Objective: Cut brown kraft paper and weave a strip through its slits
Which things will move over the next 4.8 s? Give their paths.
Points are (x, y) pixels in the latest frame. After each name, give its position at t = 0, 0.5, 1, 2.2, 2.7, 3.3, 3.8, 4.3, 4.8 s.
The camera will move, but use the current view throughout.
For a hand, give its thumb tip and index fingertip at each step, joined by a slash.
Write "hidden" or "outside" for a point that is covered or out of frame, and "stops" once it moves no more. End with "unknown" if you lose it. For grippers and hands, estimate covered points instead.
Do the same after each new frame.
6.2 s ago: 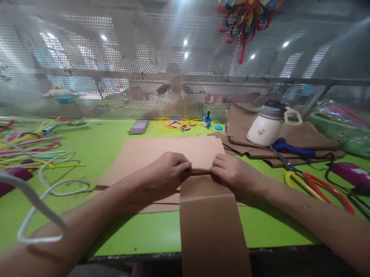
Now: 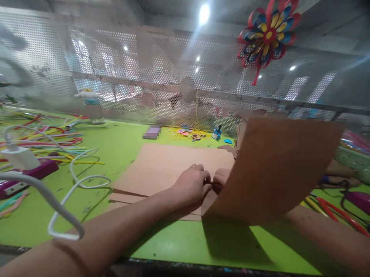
pleated brown kraft paper strip: hidden hidden (230, 227) (229, 220) (229, 225) (220, 222) (227, 225) (235, 222) (232, 221)

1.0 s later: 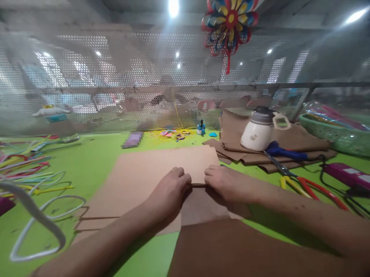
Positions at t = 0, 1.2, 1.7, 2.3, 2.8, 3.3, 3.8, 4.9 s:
pleated brown kraft paper strip: (214, 231) (211, 224) (213, 228) (201, 230) (205, 233) (211, 230) (209, 229) (236, 224)
left hand: (190, 186)/(189, 191) (184, 202)/(187, 200) (180, 191)/(189, 197) (186, 185)/(175, 197) (191, 191)/(189, 205) (193, 194)/(192, 204) (194, 191)/(193, 201) (196, 192)/(197, 197)

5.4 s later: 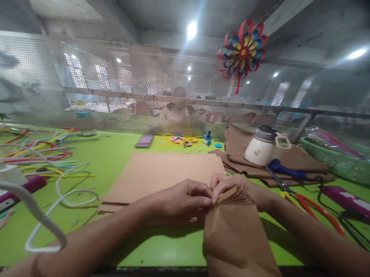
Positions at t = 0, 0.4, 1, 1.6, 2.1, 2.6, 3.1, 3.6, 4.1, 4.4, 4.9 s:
pleated brown kraft paper strip: (236, 231) (217, 221) (211, 230) (215, 233) (212, 233) (212, 232) (213, 231) (212, 230) (212, 233) (210, 231) (210, 228)
right hand: (222, 210)/(214, 206) (221, 181)/(217, 183) (205, 188)/(208, 189) (209, 189)/(209, 190) (211, 188)/(213, 192) (210, 190)/(213, 193) (211, 188)/(214, 194) (201, 189)/(206, 192) (199, 189)/(203, 191) (208, 186)/(207, 189) (207, 187)/(208, 190)

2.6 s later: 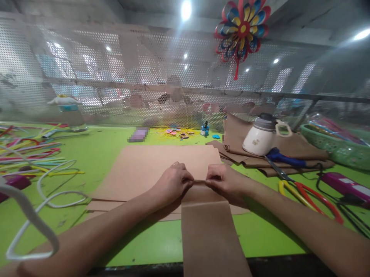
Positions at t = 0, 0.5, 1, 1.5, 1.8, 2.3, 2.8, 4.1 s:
right hand: (206, 183)/(209, 185) (206, 181)/(210, 186) (197, 182)/(201, 185) (194, 183)/(199, 184) (203, 179)/(203, 181) (203, 180)/(204, 183) (205, 179)/(207, 184) (207, 180)/(205, 185)

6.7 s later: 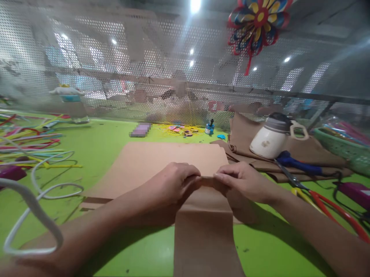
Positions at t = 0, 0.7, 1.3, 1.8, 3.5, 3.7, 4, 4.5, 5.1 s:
pleated brown kraft paper strip: (205, 225) (209, 225) (215, 232) (212, 225) hidden (219, 174) (209, 177) (206, 209) (213, 225)
right hand: (214, 177)/(224, 191) (214, 182)/(208, 185) (212, 187)/(214, 195) (215, 179)/(215, 187) unknown

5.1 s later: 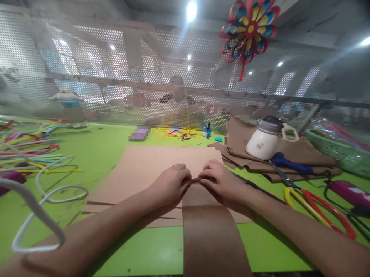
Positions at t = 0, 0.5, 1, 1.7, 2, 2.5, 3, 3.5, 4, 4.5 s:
left hand: (190, 180)/(190, 184) (192, 181)/(191, 185) (190, 180)/(191, 187) (190, 186)/(189, 195) (186, 194)/(188, 196) (190, 173)/(182, 186) (194, 180)/(187, 189) (190, 184)/(191, 187) (189, 184)/(189, 193) (188, 182)/(187, 192)
right hand: (201, 180)/(199, 180) (202, 182)/(201, 184) (210, 183)/(208, 186) (212, 185)/(211, 187) (212, 186)/(213, 190) (211, 187)/(211, 191) (209, 183)/(209, 189) (205, 182)/(202, 180) (210, 180)/(211, 185) (207, 182)/(206, 187)

